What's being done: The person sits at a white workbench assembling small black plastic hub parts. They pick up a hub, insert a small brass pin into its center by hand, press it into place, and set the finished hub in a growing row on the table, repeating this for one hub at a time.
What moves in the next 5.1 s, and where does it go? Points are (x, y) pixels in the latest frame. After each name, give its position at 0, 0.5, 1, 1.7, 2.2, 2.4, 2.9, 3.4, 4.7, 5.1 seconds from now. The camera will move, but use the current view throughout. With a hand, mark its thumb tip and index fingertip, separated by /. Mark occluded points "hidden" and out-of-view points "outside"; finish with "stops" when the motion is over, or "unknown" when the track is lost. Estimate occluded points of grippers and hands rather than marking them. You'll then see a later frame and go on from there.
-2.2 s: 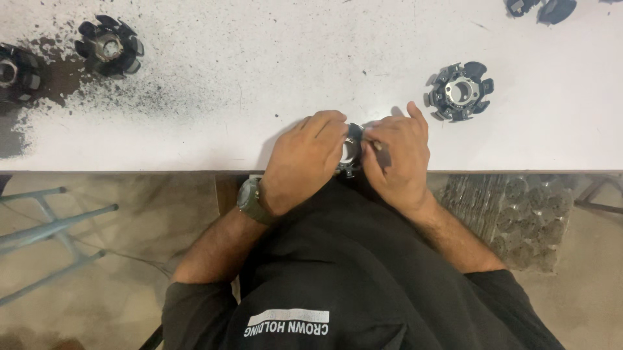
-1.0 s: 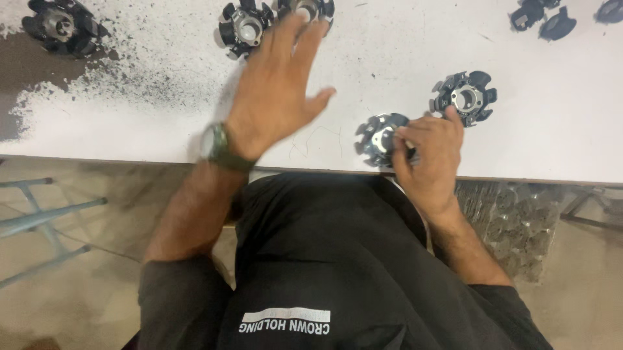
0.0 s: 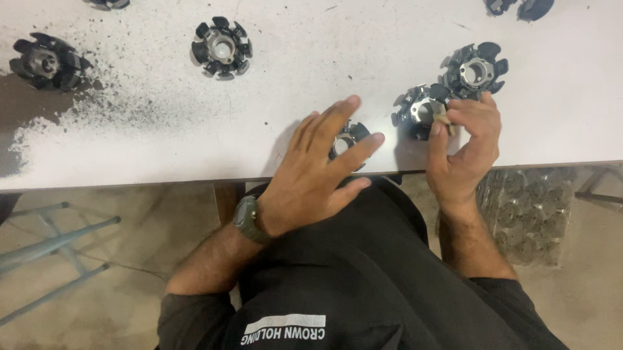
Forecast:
small blade tool with taped handle: (441, 117) (378, 156) (373, 158) (362, 146) (379, 150) (381, 148) (379, 148) (375, 154) (374, 160) (374, 163)
left hand: (362, 183)/(372, 136) (347, 149)/(343, 139) (350, 150)/(347, 143) (345, 148)/(344, 138) (349, 147)/(344, 126) (341, 138)/(341, 123) (338, 136)/(339, 125) (340, 134)/(339, 126) (344, 149)/(344, 138) (340, 141)/(337, 133)
right hand: (437, 121)/(445, 114) (370, 153)/(373, 144) (367, 155)/(369, 148) (369, 158)/(364, 149) (374, 147)/(377, 140) (373, 144)/(377, 139) (371, 145)/(375, 139) (368, 151)/(372, 144) (369, 159)/(373, 153) (365, 156)/(368, 152)

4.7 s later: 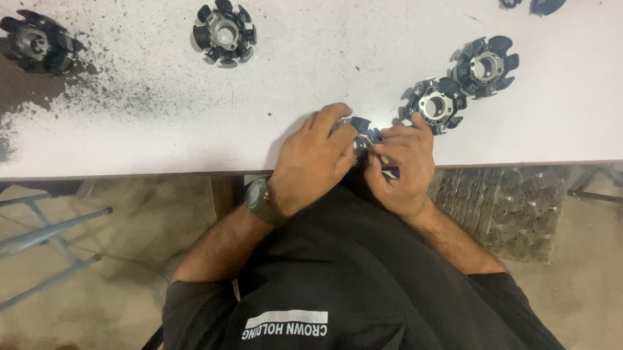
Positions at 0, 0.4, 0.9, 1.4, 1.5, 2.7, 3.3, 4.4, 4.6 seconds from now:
small blade tool with taped handle: (378, 155) (377, 158) (375, 158) (373, 151) (382, 146) (371, 146) (363, 152) (363, 148) (376, 142)
black hub with metal center: (355, 143) (355, 145) (354, 145) (351, 144) (363, 141) (440, 92) stops
black hub with metal center: (223, 33) (223, 33) (223, 33) (223, 33) (223, 33) (334, 138) stops
left hand: (348, 143)/(348, 132) (344, 135)/(341, 126) (338, 139)/(339, 122) (333, 143)/(334, 129) (318, 129)/(313, 115) (349, 147)/(340, 130) (336, 145)/(334, 136) (336, 136)/(331, 131) (323, 131)/(315, 117)
right hand: (373, 153)/(377, 148) (368, 151)/(373, 147) (368, 153)/(372, 148) (369, 147)/(372, 140) (377, 142)/(382, 136) (374, 152)/(381, 145) (357, 149)/(359, 140) (358, 146)/(360, 139) (369, 142)/(374, 135)

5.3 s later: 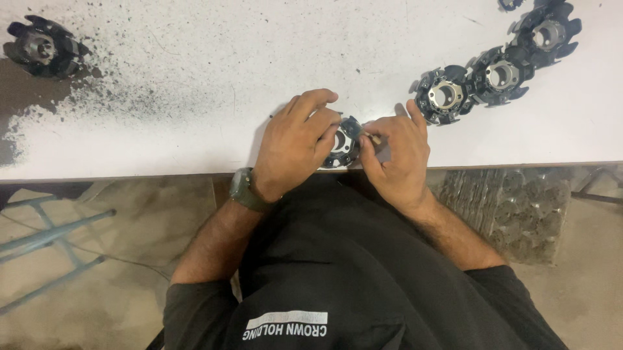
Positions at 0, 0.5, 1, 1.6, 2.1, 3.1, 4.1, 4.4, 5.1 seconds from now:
small blade tool with taped handle: (373, 138) (370, 139) (368, 150) (369, 147) (410, 122) (366, 129) (358, 127) stops
black hub with metal center: (338, 141) (340, 144) (343, 145) (346, 144) (392, 124) (439, 92) stops
left hand: (334, 128)/(335, 117) (335, 132)/(337, 121) (329, 139)/(332, 128) (312, 134)/(311, 127) unknown
right hand: (365, 137)/(370, 130) (363, 137)/(368, 132) (359, 148)/(362, 142) (363, 143)/(365, 137) (407, 121)/(414, 116) (361, 130)/(368, 122) (350, 125)/(351, 116) stops

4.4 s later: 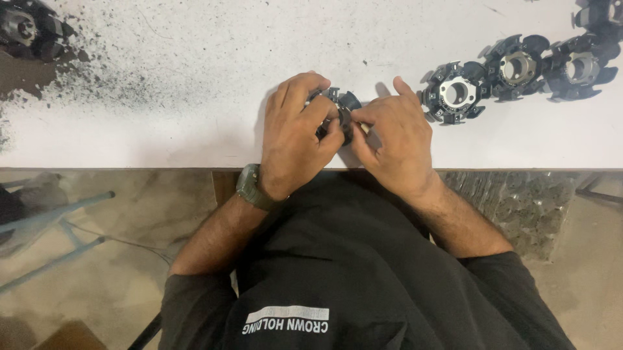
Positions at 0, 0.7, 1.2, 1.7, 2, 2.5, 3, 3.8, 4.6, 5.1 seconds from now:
small blade tool with taped handle: (363, 126) (366, 127) (362, 130) (368, 122) (369, 121) (367, 116) (363, 129) (360, 132) (343, 109) (343, 109)
left hand: (334, 121)/(330, 116) (336, 115)/(332, 104) (332, 118)/(328, 112) (330, 107)/(330, 91) (322, 112)/(319, 100) (329, 118)/(333, 106) (326, 113)/(326, 102) (323, 125)/(323, 113) (338, 145)/(315, 97) (329, 137)/(315, 93)
right hand: (356, 124)/(359, 115) (359, 124)/(362, 117) (359, 129)/(359, 123) (361, 119)/(364, 115) (360, 120)/(364, 114) (359, 118)/(362, 110) (354, 127)/(356, 118) (351, 129)/(352, 120) (426, 58)/(455, 17) unknown

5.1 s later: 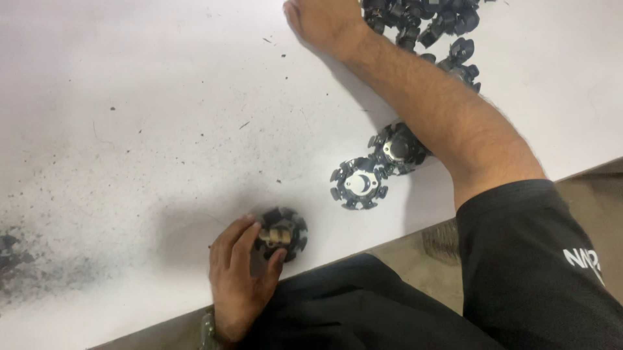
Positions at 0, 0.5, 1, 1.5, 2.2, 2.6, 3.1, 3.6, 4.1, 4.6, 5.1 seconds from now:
small blade tool with taped handle: (276, 235) (276, 235) (276, 235) (276, 235) (276, 235) (276, 235) (286, 230) (388, 132) (278, 216) (362, 213) (327, 225)
black hub with metal center: (459, 78) (459, 78) (456, 99) (522, 44) hidden hidden (481, 109) hidden hidden hidden hidden
black hub with metal center: (279, 234) (278, 233) (281, 234) (279, 235) (278, 235) (282, 238) (275, 243) (366, 145) (396, 117) stops
black hub with metal center: (8, 253) (8, 253) (8, 253) (8, 253) (8, 253) (8, 253) (8, 253) (8, 253) (50, 203) (279, 254) (280, 252)
small bunch of black plastic clips: (433, 41) (433, 41) (400, 66) outside hidden hidden hidden hidden hidden hidden hidden
pile of black plastic clips: (428, 12) (562, 17) outside outside outside hidden hidden hidden hidden hidden hidden
left hand: (280, 253)/(254, 224) (266, 248)/(252, 234) (267, 252)/(253, 238) (264, 248)/(253, 237) (267, 244)/(254, 228) (287, 241)/(266, 218) (292, 269)/(249, 231) (209, 269)/(189, 237) (91, 193)/(29, 190) (278, 284)/(279, 221) (298, 268)/(290, 256)

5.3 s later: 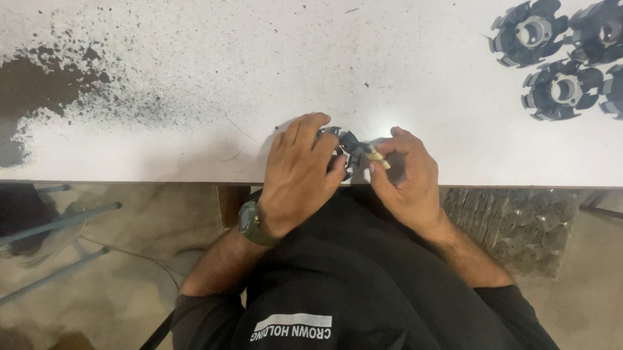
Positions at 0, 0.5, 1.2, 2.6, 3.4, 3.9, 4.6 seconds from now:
small blade tool with taped handle: (376, 156) (362, 167) (361, 165) (368, 150) (367, 143) (367, 153) (361, 163)
left hand: (340, 160)/(333, 143) (338, 157)/(333, 146) (341, 156)/(337, 149) (333, 147)/(326, 129) (332, 156)/(333, 146) (329, 146)/(330, 136) (325, 157)/(325, 148)
right hand: (374, 162)/(384, 146) (357, 168)/(362, 158) (357, 164)/(361, 155) (361, 148)/(366, 141) (360, 145)/(364, 137) (362, 152)/(367, 146) (357, 161)/(359, 155)

